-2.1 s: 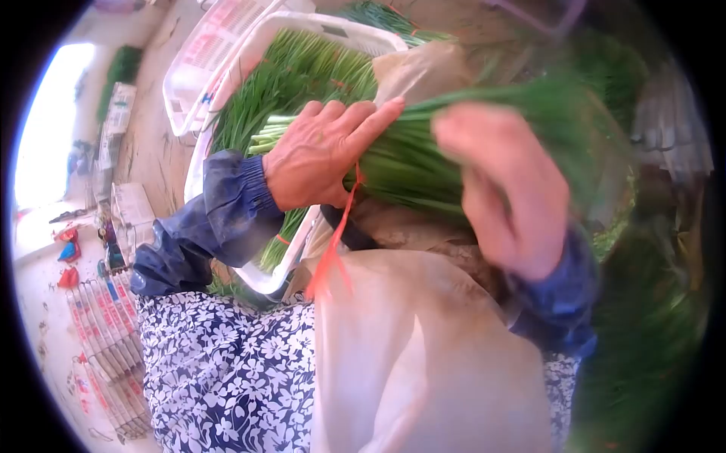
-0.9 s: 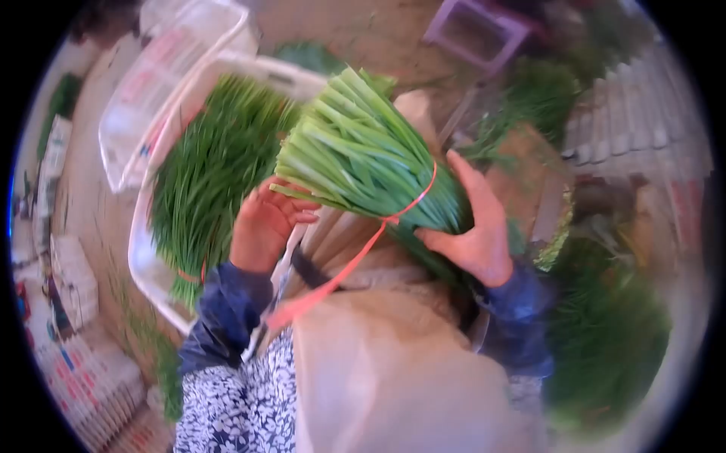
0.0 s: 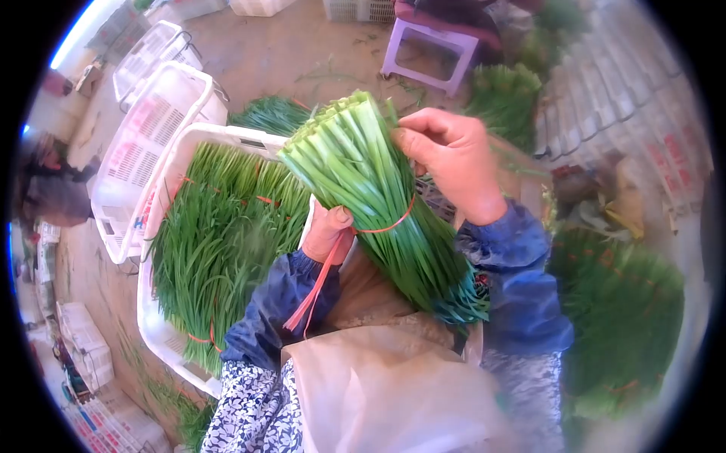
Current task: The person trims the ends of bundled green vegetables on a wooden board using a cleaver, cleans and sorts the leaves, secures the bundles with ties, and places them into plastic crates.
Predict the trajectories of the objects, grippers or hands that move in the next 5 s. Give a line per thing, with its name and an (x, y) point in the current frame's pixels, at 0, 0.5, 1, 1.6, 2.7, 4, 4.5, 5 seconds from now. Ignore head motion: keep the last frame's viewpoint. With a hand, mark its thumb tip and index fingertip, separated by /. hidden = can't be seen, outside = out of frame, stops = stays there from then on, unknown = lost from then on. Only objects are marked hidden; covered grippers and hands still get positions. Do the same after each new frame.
bundle of green chives with red tie: (380, 206) (400, 210) (394, 225) (392, 239) (390, 193) (183, 285) (204, 241) (194, 231)
left hand: (347, 211)/(353, 165) (357, 212)/(366, 166) (334, 210)/(360, 166) (344, 204)/(361, 177) (233, 273)/(224, 242) (222, 311)/(206, 307) (197, 288)/(184, 276) (201, 241)/(176, 229)
right hand: (396, 136)/(392, 134) (649, 181)/(655, 167) (429, 167)/(419, 163) (540, 147)/(538, 120) (390, 230)/(405, 168) (186, 302)/(166, 300) (183, 272)/(170, 254) (186, 236)/(174, 220)

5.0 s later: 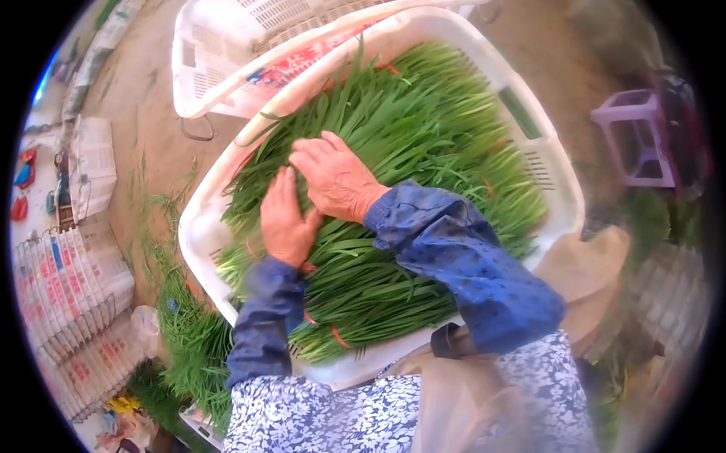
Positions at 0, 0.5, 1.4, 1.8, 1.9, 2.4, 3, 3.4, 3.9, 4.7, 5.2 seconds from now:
bundle of green chives with red tie: (318, 187) (361, 164) hidden hidden hidden hidden hidden hidden hidden hidden hidden
bundle of green chives with red tie: hidden hidden hidden outside outside (488, 415) hidden (556, 38) (601, 86) (594, 107) (590, 106)
steel cleaver: (570, 145) (570, 145) (570, 145) (570, 145) (570, 145) (570, 145) (574, 169) (577, 187) (635, 212) (619, 215) (624, 178)
left hand: (321, 202)/(290, 169) (317, 199)/(297, 168) (504, 206)/(516, 181) (460, 65)/(471, 45) (457, 21)/(468, 2) (625, 107)/(662, 124) unknown
right hand: (304, 190)/(293, 161) (336, 182)/(331, 159) (548, 444)/(553, 452) outside outside (447, 446)/(450, 432) (573, 212)/(580, 218) (542, 199)/(570, 186) (629, 211)/(620, 215) (621, 214)/(615, 220) (616, 185)/(617, 196)

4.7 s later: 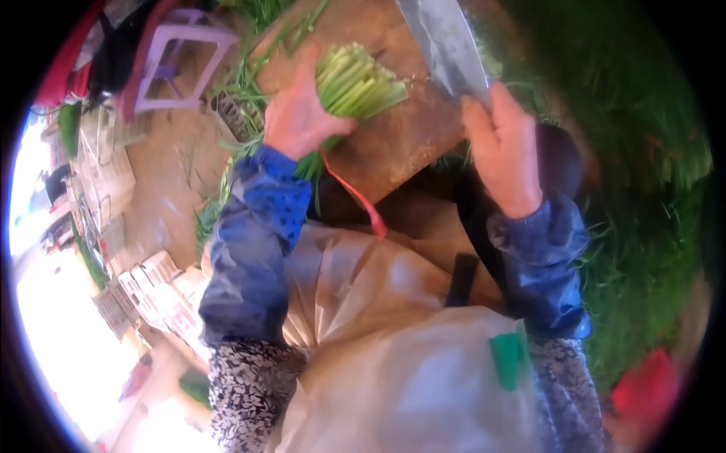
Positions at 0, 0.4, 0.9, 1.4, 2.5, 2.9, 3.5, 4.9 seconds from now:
bundle of green chives with red tie: (318, 119) (316, 114) (316, 109) (318, 106) (340, 94) (312, 87) (234, 288) (241, 297)
steel cleaver: (445, 45) (391, 53) (375, 41) (391, 28) (384, 31) (360, 17) (364, 35) (364, 35)
left hand: (345, 110)/(305, 40) (356, 120)/(322, 63) (356, 110)/(329, 75) (367, 106)/(343, 70) (364, 97)/(353, 54) (338, 90)/(321, 39) (203, 342)/(179, 319) (203, 294)/(152, 251)
right hand: (465, 101)/(474, 105) (428, 115)/(443, 115) (408, 78)/(424, 81) (412, 65)/(421, 62) (426, 65)/(435, 67) (429, 50)/(417, 29) (302, 320)/(266, 313) (295, 313)/(271, 282)

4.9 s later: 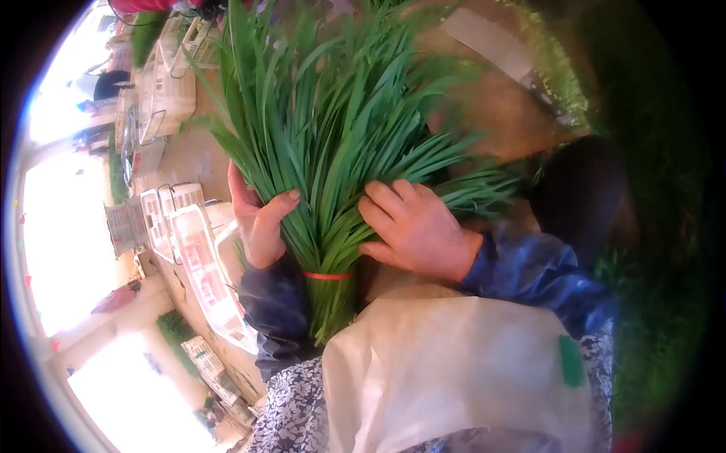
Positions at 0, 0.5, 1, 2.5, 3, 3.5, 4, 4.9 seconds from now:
bundle of green chives with red tie: (327, 210) (329, 200) (326, 216) (357, 218) (343, 201) (335, 209) (339, 121) (444, 127)
left hand: (290, 191)/(245, 140) (316, 207)/(272, 145) (297, 212)/(249, 161) (335, 280)/(305, 200) (304, 244)/(292, 176) (260, 277)/(241, 255) (354, 167)/(331, 94) (456, 183)/(417, 77)
right hand: (369, 246)/(363, 204) (360, 238)/(345, 177) (374, 253)/(361, 195) (391, 229)/(368, 191) (596, 167)/(592, 145) (368, 237)/(322, 155) (378, 180)/(362, 53) outside

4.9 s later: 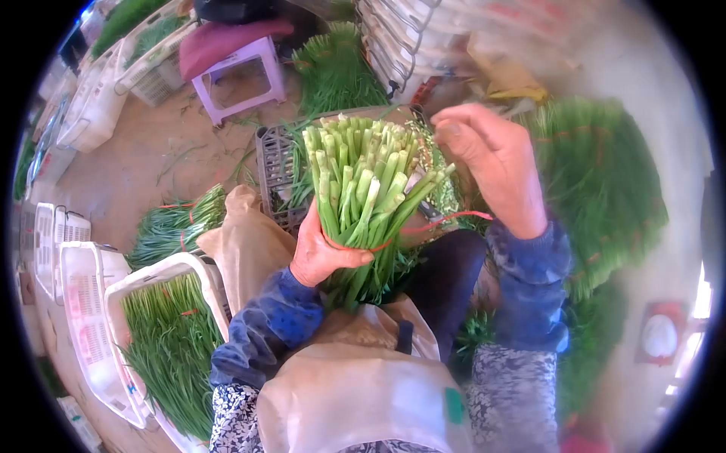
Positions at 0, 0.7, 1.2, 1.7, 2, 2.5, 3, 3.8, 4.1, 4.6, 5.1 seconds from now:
bundle of green chives with red tie: (363, 221) (327, 180) (347, 189) (340, 187) (341, 190) (324, 181) (338, 203) (325, 184) (327, 180) (330, 182) (325, 179)
steel cleaver: hidden (399, 162) (426, 172) (404, 181) (400, 183) (414, 159) (421, 179) (391, 166) (389, 167) (383, 186) (405, 160)
left hand: (369, 258)/(349, 183) (338, 204)/(338, 150) (374, 207)/(379, 156) (368, 202)/(371, 166) (369, 201)/(372, 164) (361, 199)/(354, 162) (355, 207)/(361, 159) (345, 201)/(345, 167) (350, 199)/(346, 172) (349, 193)/(350, 170) (342, 189)/(345, 149)
right hand: (449, 126)/(460, 125) (415, 196)/(414, 179) (434, 206)/(435, 202) (406, 198)/(409, 206) (404, 210)/(407, 219) (421, 197)/(425, 200) (422, 203)/(425, 208) (398, 206)/(402, 210) (396, 201)/(400, 208) (377, 205)/(381, 211) (413, 203)/(417, 192)

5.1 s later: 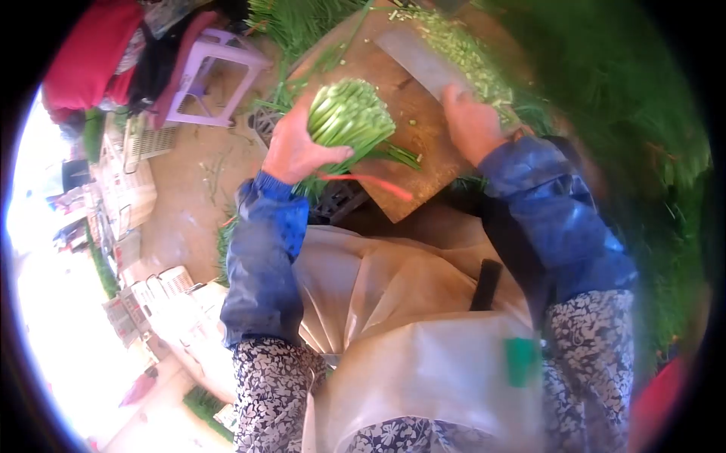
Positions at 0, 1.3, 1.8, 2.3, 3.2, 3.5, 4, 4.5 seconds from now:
bundle of green chives with red tie: (323, 147) (258, 301) (92, 353) (315, 316) (322, 315) (327, 310) (334, 311) (283, 317)
steel cleaver: (420, 62) (418, 83) stops
left hand: (348, 148)/(328, 97) (274, 331)/(267, 311) (156, 374)/(72, 306) (313, 351)/(298, 297) (314, 332)/(314, 297) (330, 329)/(317, 295) (346, 340)/(318, 297) (296, 347)/(252, 300)
right hand: (458, 111)/(456, 94) (274, 321)/(201, 312) unknown

